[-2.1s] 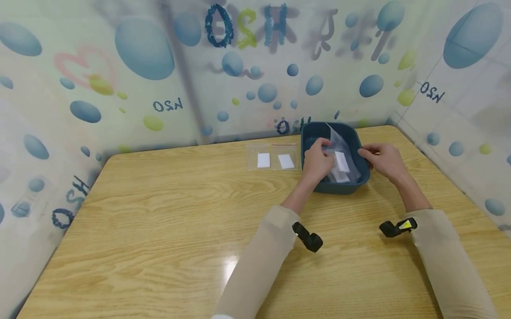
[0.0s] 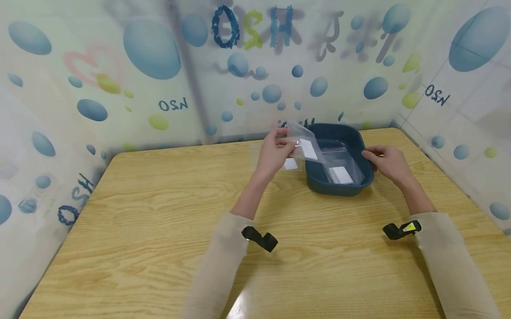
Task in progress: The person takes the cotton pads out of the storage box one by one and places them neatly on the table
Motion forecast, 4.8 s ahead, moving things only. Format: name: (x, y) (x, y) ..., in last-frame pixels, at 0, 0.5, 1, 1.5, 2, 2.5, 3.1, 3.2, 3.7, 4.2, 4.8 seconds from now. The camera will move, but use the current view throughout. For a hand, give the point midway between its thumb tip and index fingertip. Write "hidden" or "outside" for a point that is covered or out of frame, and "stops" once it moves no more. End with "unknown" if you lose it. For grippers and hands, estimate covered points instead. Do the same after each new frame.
clear zip bag with white cotton pad: (305, 147) (289, 145) (273, 144) (258, 144) (247, 148) (240, 153) (236, 158) (236, 159) (237, 161) (234, 163) (235, 165)
left hand: (289, 137) (272, 136) (257, 135) (242, 137) (230, 140) (222, 146) (217, 153) (217, 154) (215, 158) (212, 160) (212, 164)

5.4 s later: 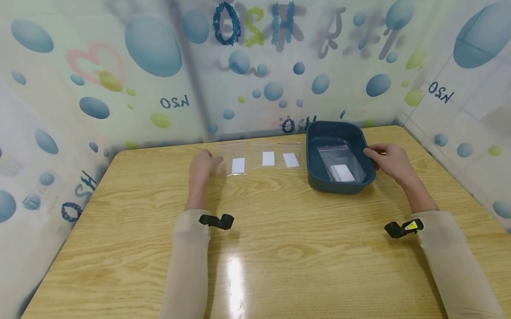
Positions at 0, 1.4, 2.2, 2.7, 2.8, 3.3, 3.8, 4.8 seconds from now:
left hand: (211, 158) (227, 131) (257, 129) (278, 130) (284, 131) (311, 139) (321, 149) (328, 163)

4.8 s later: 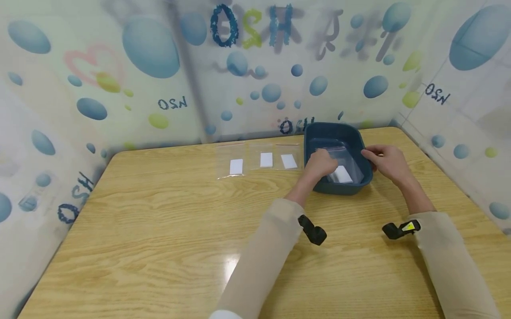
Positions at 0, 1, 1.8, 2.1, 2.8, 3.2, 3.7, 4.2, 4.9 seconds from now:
clear zip bag with white cotton pad: (341, 170) (342, 167) (345, 165) (344, 159) (344, 148) (334, 146) (318, 145) (296, 142) (265, 141)
left hand: (325, 164) (327, 160) (332, 154) (333, 149) (325, 137) (314, 136) (298, 136) (277, 134) (246, 134)

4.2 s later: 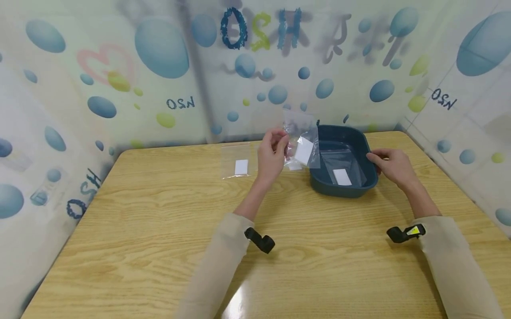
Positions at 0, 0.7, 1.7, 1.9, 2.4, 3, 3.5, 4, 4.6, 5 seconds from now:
clear zip bag with white cotton pad: (303, 144) (272, 143) (234, 141) (231, 142) (217, 148) (208, 157) (206, 161) (205, 164) stops
left hand: (283, 136) (253, 135) (215, 134) (212, 136) (199, 142) (191, 148) (188, 152) (185, 156) stops

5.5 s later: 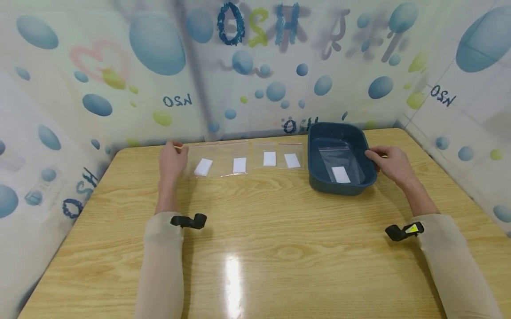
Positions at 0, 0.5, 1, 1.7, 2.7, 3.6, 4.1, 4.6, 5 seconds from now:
left hand: (179, 145) (189, 134) (206, 129) (238, 128) (294, 133) (323, 148) (324, 150) (324, 152) (331, 158)

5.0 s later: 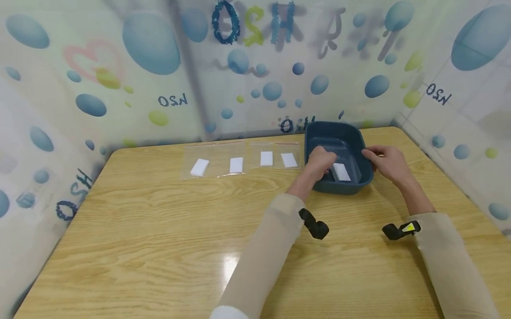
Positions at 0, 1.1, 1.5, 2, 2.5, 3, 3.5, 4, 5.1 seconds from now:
clear zip bag with white cotton pad: (340, 169) (343, 165) (344, 162) (345, 157) (334, 153) (319, 156) (302, 159) (289, 166) (279, 192)
left hand: (327, 158) (331, 156) (332, 145) (331, 137) (320, 134) (304, 136) (287, 141) (276, 149) (265, 177)

